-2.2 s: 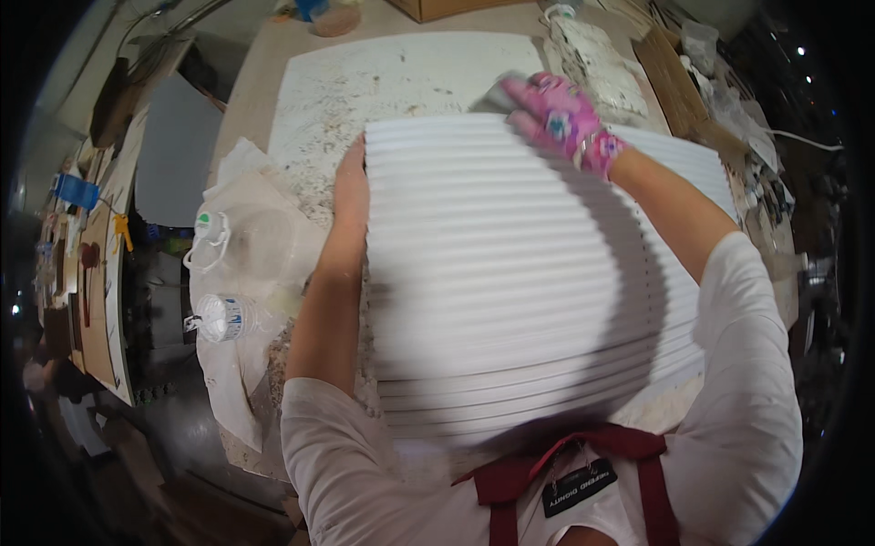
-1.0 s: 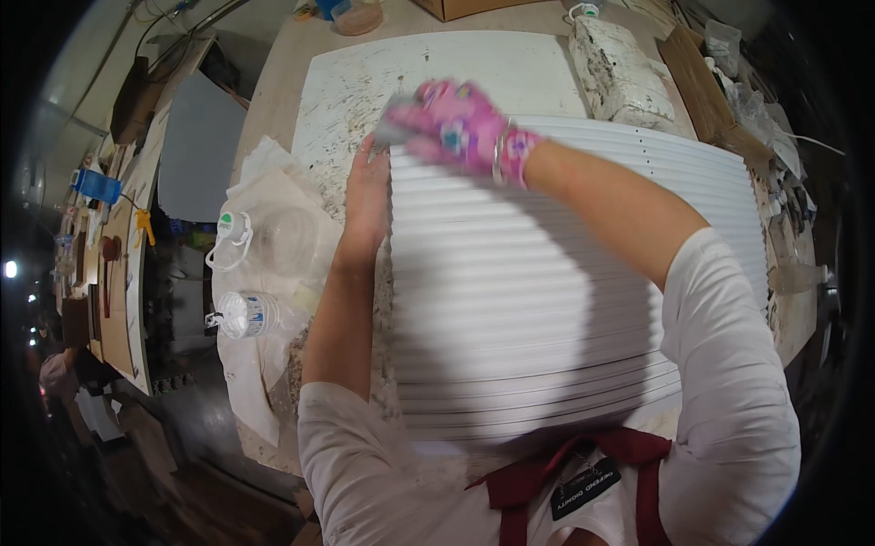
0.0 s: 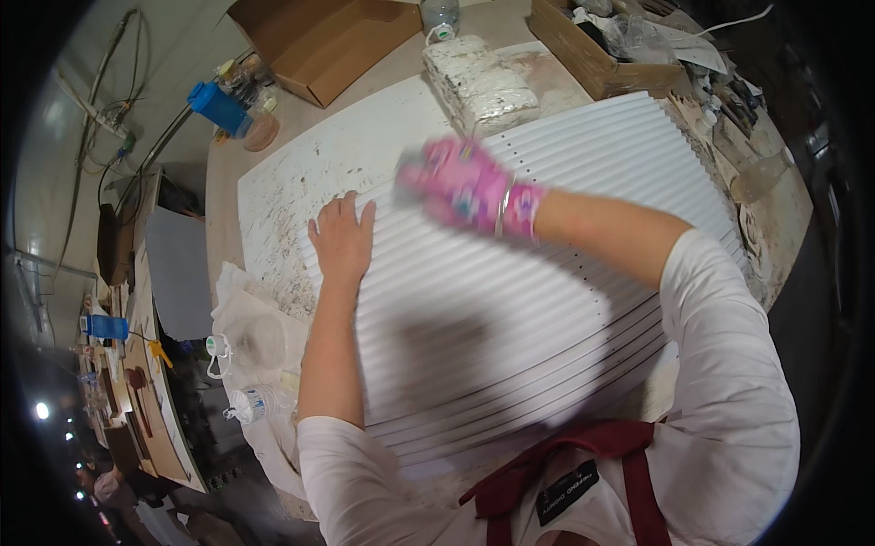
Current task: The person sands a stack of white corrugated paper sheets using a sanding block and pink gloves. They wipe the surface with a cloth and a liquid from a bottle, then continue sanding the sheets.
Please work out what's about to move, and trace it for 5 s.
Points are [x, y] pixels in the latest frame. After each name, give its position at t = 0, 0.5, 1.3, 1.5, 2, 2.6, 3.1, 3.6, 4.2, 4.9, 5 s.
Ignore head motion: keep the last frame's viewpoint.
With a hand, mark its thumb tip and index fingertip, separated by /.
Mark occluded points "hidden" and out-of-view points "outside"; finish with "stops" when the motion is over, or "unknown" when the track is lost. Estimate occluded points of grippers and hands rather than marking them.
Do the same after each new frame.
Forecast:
gray sanding block: [412, 177] [519, 138] [655, 97] [534, 228] [651, 103] [641, 137] [693, 111] [674, 161] [698, 157] stops
left hand: [370, 207]/[350, 194] [361, 212]/[344, 200] [354, 201]/[343, 190] [344, 207]/[334, 198] [337, 218]/[329, 210] [337, 217]/[329, 209] [341, 211]/[330, 202] [338, 216]/[329, 208] [527, 292]/[507, 238] [596, 321]/[596, 290] [660, 313]/[663, 291]
right hand: [427, 205]/[417, 189] [512, 151]/[513, 141] [646, 116]/[638, 90] [565, 198]/[552, 165] [648, 124]/[640, 106] [648, 164]/[643, 130] [688, 122]/[685, 101] [683, 188]/[681, 148] [712, 177]/[716, 153] [785, 251]/[776, 233] [782, 249]/[774, 233]

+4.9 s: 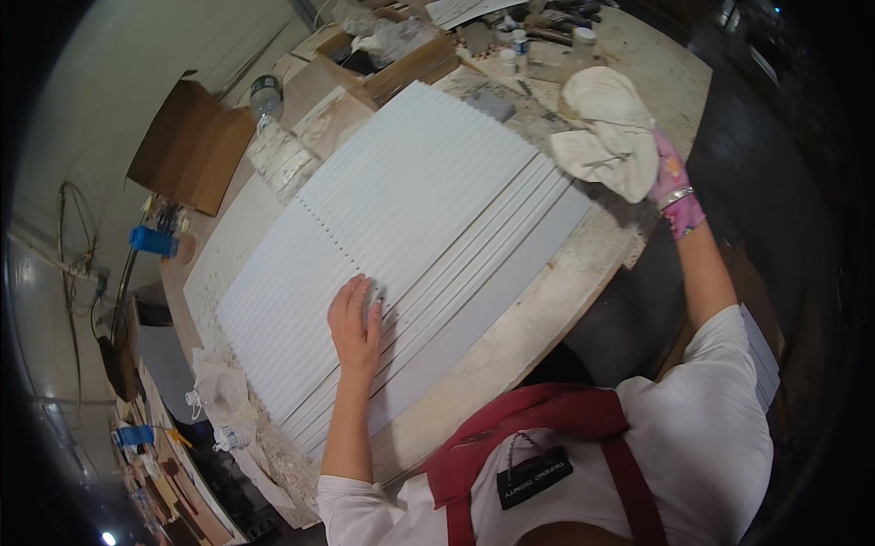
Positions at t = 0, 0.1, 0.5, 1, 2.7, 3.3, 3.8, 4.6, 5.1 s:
off-white cloth rag: [608, 134] [591, 130] [622, 175] [634, 121] outside [636, 68] [641, 142] [630, 167] [626, 173]
clear bottle of yellowish liquid with white cap: [581, 55] [581, 55] [581, 55] [581, 55] [581, 55] [615, 75] [592, 90] [589, 107] [581, 110]
left hand: [383, 305]/[373, 281] [429, 279]/[428, 259] [584, 156]/[574, 176] [620, 138]/[601, 121] [557, 104]/[538, 81] [597, 107]/[591, 75] [568, 110]/[582, 83] [569, 115]/[586, 107] [563, 127]/[585, 114]
right hand: [649, 135]/[631, 124] [634, 136]/[615, 126] [666, 162]/[660, 138] [669, 104]/[655, 82] [616, 27]/[602, 13] [647, 86]/[641, 65] [654, 137]/[637, 126] [643, 150]/[626, 143] [642, 156]/[619, 145]

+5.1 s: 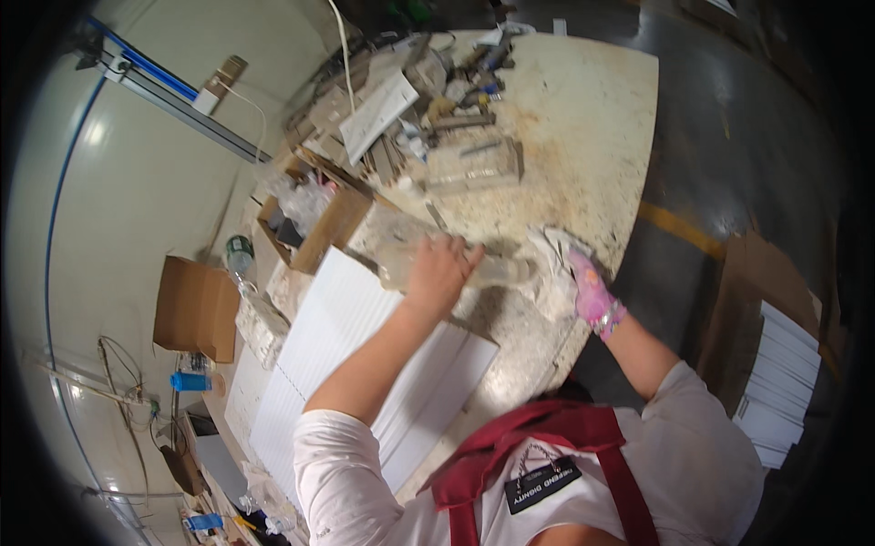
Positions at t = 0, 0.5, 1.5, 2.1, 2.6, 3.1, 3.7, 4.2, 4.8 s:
off-white cloth rag: [554, 274] [552, 237] [347, 459] [362, 438] [398, 305] [391, 309] [353, 404] [340, 378] [333, 411]
clear bottle of yellowish liquid with white cap: [451, 268] [481, 196] [459, 192] stops
left hand: [452, 274]/[477, 245] [491, 213]/[478, 182] [388, 493]/[341, 473] [388, 492]/[340, 472] [367, 504]/[321, 481] [369, 501]/[324, 478] [366, 504]/[323, 482] [336, 483]/[304, 463] [331, 473]/[306, 454]
right hand: [569, 249]/[544, 241] [578, 221]/[554, 210] [383, 456]/[356, 450] [393, 426]/[370, 421] [417, 345]/[412, 329] [405, 352]/[383, 332] [387, 415]/[358, 401] [370, 421]/[348, 403] [356, 400]/[346, 391]

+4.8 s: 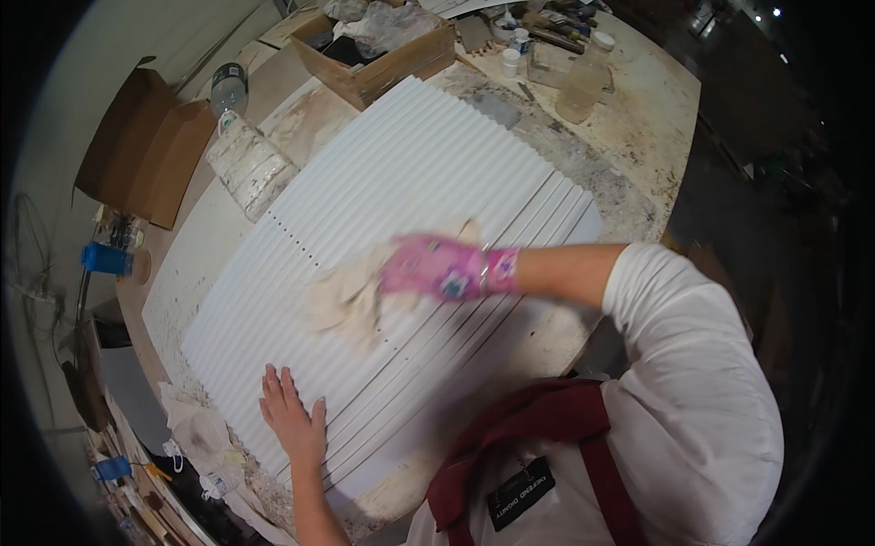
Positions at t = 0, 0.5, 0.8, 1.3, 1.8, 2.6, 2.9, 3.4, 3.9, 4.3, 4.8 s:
off-white cloth rag: [358, 293] [369, 239] [531, 121] [407, 141] [378, 166] [406, 109] [381, 104] [432, 64] [430, 72] [487, 60] [413, 94]
left hand: [322, 401]/[284, 370] [320, 401]/[284, 372] [323, 396]/[287, 368] [218, 276]/[191, 263] [221, 267]/[223, 263] [224, 278]/[225, 271] [231, 277]/[229, 271] stops
right hand: [407, 275]/[386, 263] [418, 241]/[409, 233] [477, 131]/[477, 133] [415, 161]/[414, 156] [398, 172]/[400, 163] [381, 144]/[386, 145] [349, 151]/[354, 146] [409, 88]/[404, 85] [424, 98]/[422, 94] [471, 77]/[468, 78] [419, 113]/[416, 110]

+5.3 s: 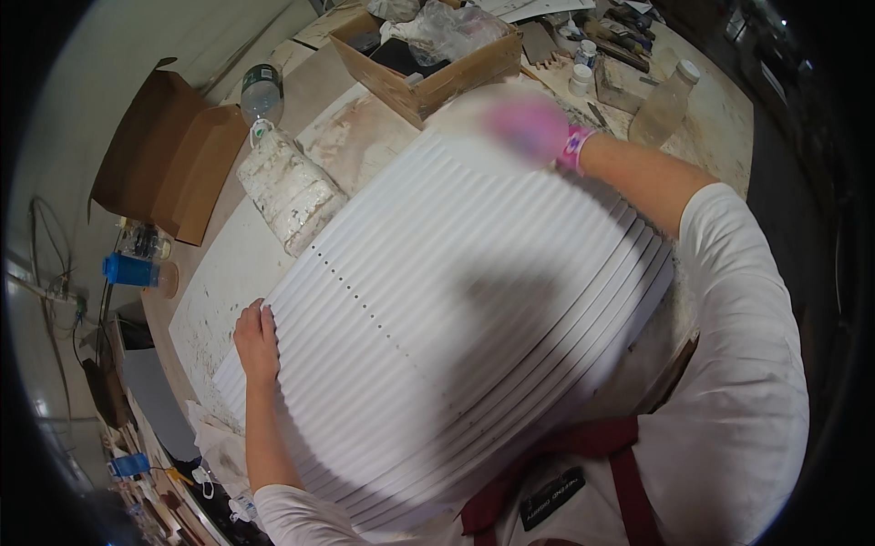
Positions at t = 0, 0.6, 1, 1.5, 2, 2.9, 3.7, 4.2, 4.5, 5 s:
off-white cloth rag: [472, 120] [335, 248] [439, 142] [433, 152] [442, 165] [560, 156] [513, 259] [513, 211] [401, 392] [309, 431]
left hand: [265, 308]/[263, 300] [263, 308]/[263, 301] [267, 305]/[265, 298] [268, 303]/[266, 295] [269, 301]/[266, 294] [269, 299]/[266, 290] [422, 481]/[357, 443] [446, 480]/[380, 448] [429, 451]/[370, 422] [345, 442]/[310, 430]
right hand: [505, 138]/[492, 124] [340, 298]/[325, 265] [412, 189]/[415, 165] [420, 209]/[415, 186] [434, 241]/[422, 216] [536, 222]/[534, 184] [529, 330]/[499, 291] [526, 271]/[506, 235] [454, 408]/[417, 364] [561, 374]/[527, 311]

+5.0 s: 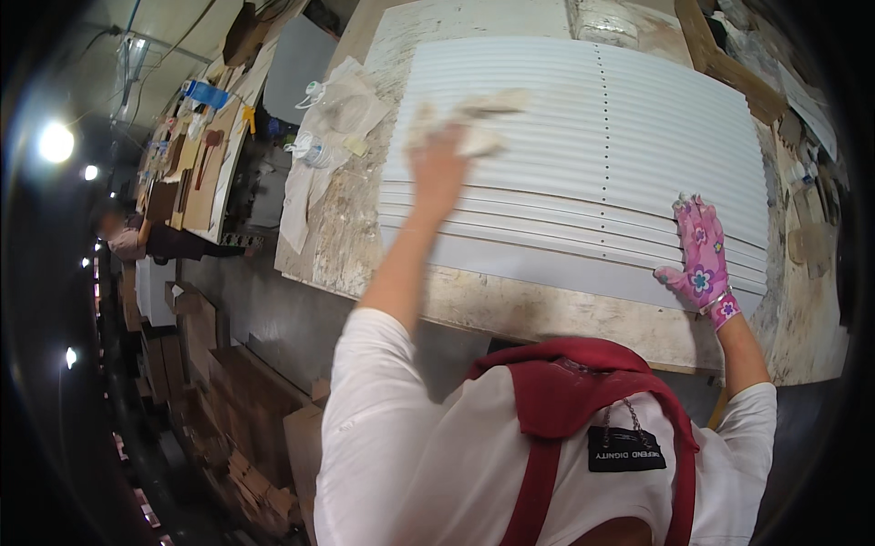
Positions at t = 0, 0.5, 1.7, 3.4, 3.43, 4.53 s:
off-white cloth rag: [465, 126] [467, 171] [462, 136] [521, 102] [498, 98] [601, 98]
left hand: [476, 159]/[467, 126] [488, 213]/[486, 173] [498, 153]/[489, 138] [554, 140]/[540, 129] [525, 132]/[511, 125] [629, 152]/[628, 122]
right hand: [657, 272]/[682, 205] [650, 270]/[660, 201] [695, 160]/[698, 129] stops

